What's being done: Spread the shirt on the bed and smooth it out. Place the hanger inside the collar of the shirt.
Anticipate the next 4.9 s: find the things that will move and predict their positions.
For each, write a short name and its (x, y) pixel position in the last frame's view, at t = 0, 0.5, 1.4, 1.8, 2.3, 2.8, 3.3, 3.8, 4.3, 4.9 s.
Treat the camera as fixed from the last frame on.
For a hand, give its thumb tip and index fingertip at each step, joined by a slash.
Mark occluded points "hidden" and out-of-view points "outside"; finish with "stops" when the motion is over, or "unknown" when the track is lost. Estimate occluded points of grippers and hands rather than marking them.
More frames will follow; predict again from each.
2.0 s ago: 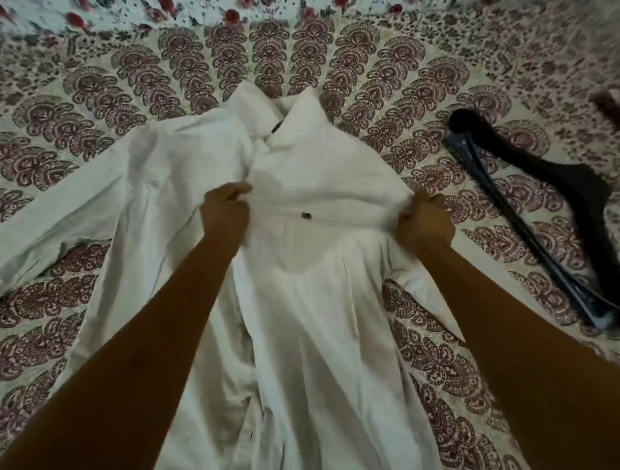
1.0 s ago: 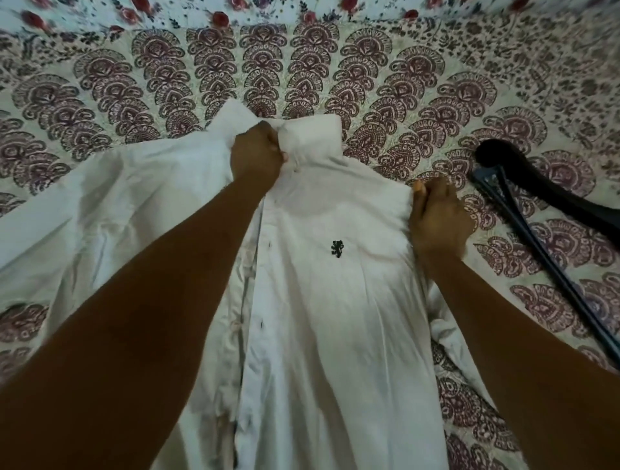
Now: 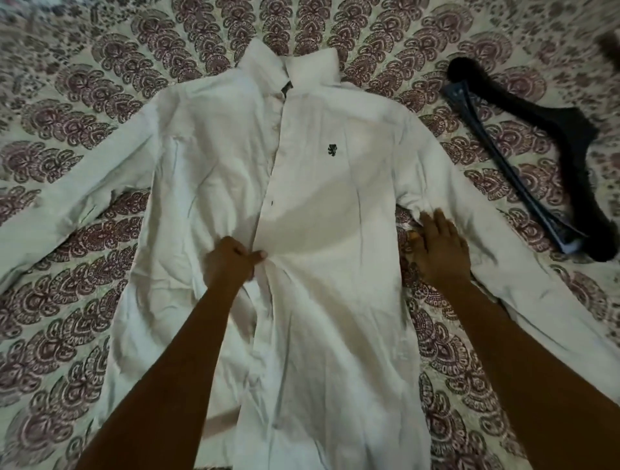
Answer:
white button-up shirt: (276, 262) (299, 213) (299, 213) (299, 213) (299, 213) (299, 213) (256, 198) (258, 196) (239, 171) (291, 184)
black clothes hanger: (554, 131) (554, 131) (546, 136) (442, 143) (303, 140) (180, 90) (178, 71) (162, 76) (256, 69) (299, 61)
left hand: (267, 249)/(247, 256) (413, 190)/(401, 179) (514, 151)/(514, 141) (457, 141)/(443, 97) (262, 159)/(256, 134) (148, 118)/(129, 99) (151, 92)/(133, 75) (135, 99)/(116, 80) (223, 85)/(216, 59) (275, 72)/(280, 50)
right hand: (416, 234)/(425, 211) (544, 214)/(554, 199) (605, 227)/(613, 214) (556, 242)/(565, 216) (419, 196)/(418, 173) (300, 159)/(303, 149) (277, 135)/(289, 108) (299, 102)/(316, 84) (268, 63)/(281, 50) (350, 79)/(357, 80)

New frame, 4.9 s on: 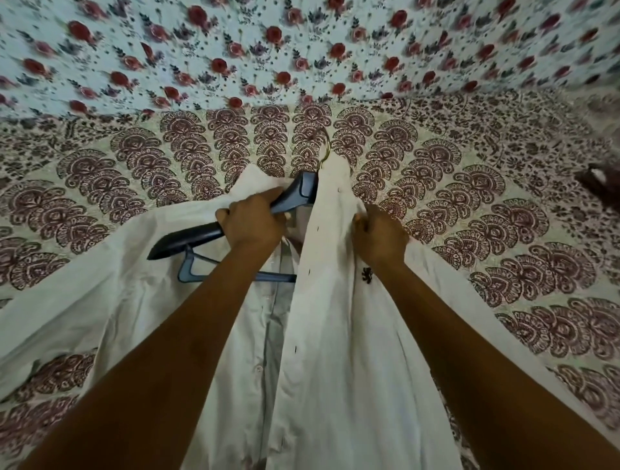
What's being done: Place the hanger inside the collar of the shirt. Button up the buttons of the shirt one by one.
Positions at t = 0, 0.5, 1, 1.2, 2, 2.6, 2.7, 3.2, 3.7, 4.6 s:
white button-up shirt: (300, 363) (303, 381) (298, 397) (297, 400) (285, 397) (290, 405) (290, 409) (282, 420) (280, 411) (268, 383)
black clothes hanger: (300, 192) (331, 179) (330, 180) (330, 181) (301, 182) (294, 206) (294, 206) (294, 206) (294, 206) hidden
left hand: (276, 209)/(281, 185) (241, 264)/(236, 270) (254, 234)/(249, 228) (192, 216)/(210, 219) (280, 212)/(281, 204) (279, 341)/(259, 316) (271, 329)/(258, 312) (252, 322)/(256, 309) (295, 336)/(275, 315) outside
right hand: (360, 216)/(365, 214) (378, 221)/(378, 214) (378, 221)/(377, 196) (378, 222)/(380, 194) (330, 223)/(333, 207) (299, 337)/(321, 328) (306, 321)/(317, 317) (282, 345)/(290, 365) (457, 335)/(469, 318) outside

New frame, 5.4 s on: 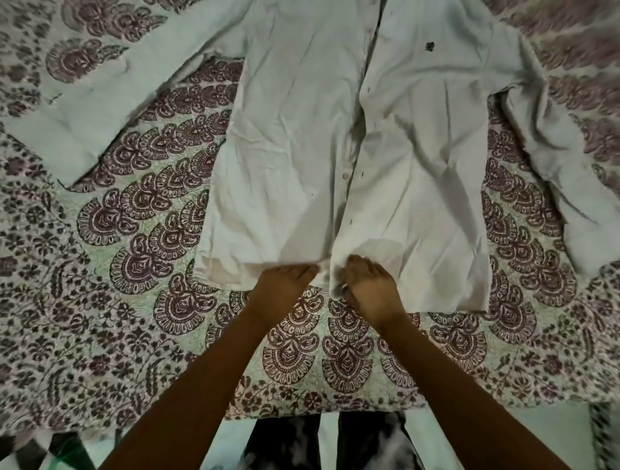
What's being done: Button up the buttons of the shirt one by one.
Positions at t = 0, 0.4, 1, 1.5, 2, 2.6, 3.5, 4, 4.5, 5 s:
white button-up shirt: (354, 126) (356, 131) (361, 134) (358, 149) (357, 160) (362, 164) (361, 161) (357, 163) (357, 164) (360, 154)
left hand: (287, 301)/(312, 276) (288, 285)/(305, 278) (305, 267)/(312, 262) (329, 242)/(338, 241) (331, 250)/(343, 249) (356, 245)/(356, 241) (341, 245)/(351, 239) (344, 243)/(342, 238) (346, 240)/(339, 237) (335, 191)/(341, 189)
right hand: (346, 301)/(345, 277) (352, 306)/(346, 295) (362, 289)/(363, 287) (336, 280)/(365, 257) (353, 255)/(362, 251) (364, 254)/(362, 250) (352, 248)/(354, 247) (353, 244)/(354, 245) (350, 247)/(354, 245) (343, 212)/(361, 204)

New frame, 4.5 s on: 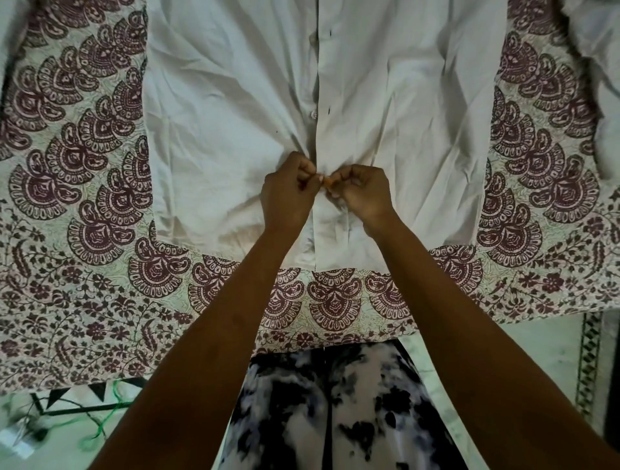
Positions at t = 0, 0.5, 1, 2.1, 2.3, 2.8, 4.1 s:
white button-up shirt: (322, 73) (323, 56) (324, 53) (327, 57) (327, 58) (326, 65) (323, 61)
left hand: (320, 177)/(311, 175) (299, 116)/(304, 113) (311, 117)/(317, 113) (324, 114)/(328, 108) (320, 111)/(329, 103) (322, 108)/(324, 108) (311, 106)/(307, 105)
right hand: (325, 186)/(329, 184) (311, 143)/(333, 129) (339, 112)/(337, 116) (353, 114)/(333, 114) (337, 117)/(335, 113) (326, 117)/(327, 116) (328, 116)/(325, 117)

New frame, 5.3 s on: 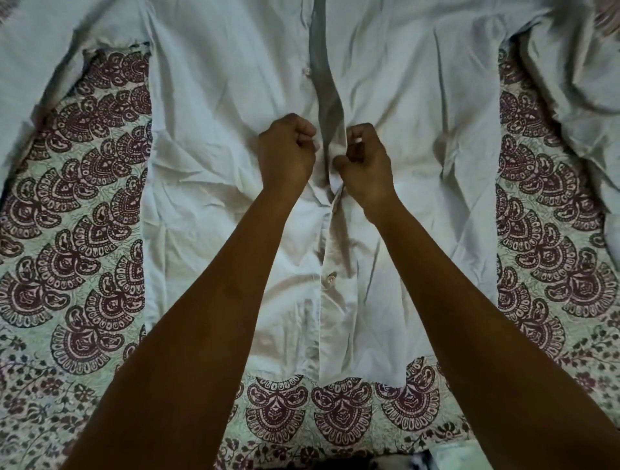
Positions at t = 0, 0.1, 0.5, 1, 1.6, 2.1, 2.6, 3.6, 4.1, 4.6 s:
left hand: (301, 142)/(309, 135) (311, 140)/(320, 130) (323, 144)/(334, 135) (318, 159)/(333, 144) (327, 140)/(324, 138) (321, 139)/(320, 138) (307, 128)/(308, 121) (316, 59)/(325, 57) (326, 71)/(331, 65) (317, 71)/(326, 70)
right hand: (339, 163)/(340, 146) (345, 173)/(338, 141) (349, 147)/(336, 140) (337, 157)/(336, 145) (331, 149)/(326, 148) (332, 148)/(326, 151) (338, 120)/(343, 111) (336, 73)/(335, 74) (346, 66)/(337, 67) (331, 75)/(335, 65)

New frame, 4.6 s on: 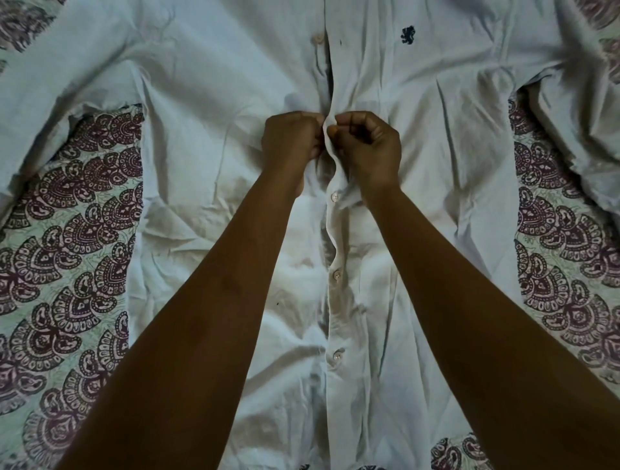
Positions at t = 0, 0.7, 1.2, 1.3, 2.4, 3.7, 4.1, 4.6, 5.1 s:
white button-up shirt: (331, 192) (331, 192) (331, 193) (331, 192) (330, 180) stops
left hand: (317, 128)/(327, 129) (322, 120)/(328, 124) (317, 126)/(323, 129) (315, 125)/(320, 126) (294, 60)/(312, 49) (322, 41)/(332, 34) (324, 41)/(332, 36) (324, 51)/(327, 44) (329, 45)/(329, 48)
right hand: (332, 132)/(336, 123) (332, 126)/(330, 128) (334, 125)/(329, 129) (335, 125)/(329, 130) (316, 78)/(333, 55) (349, 59)/(338, 34) (345, 56)/(335, 40) (331, 56)/(335, 40) (333, 48)/(332, 45)

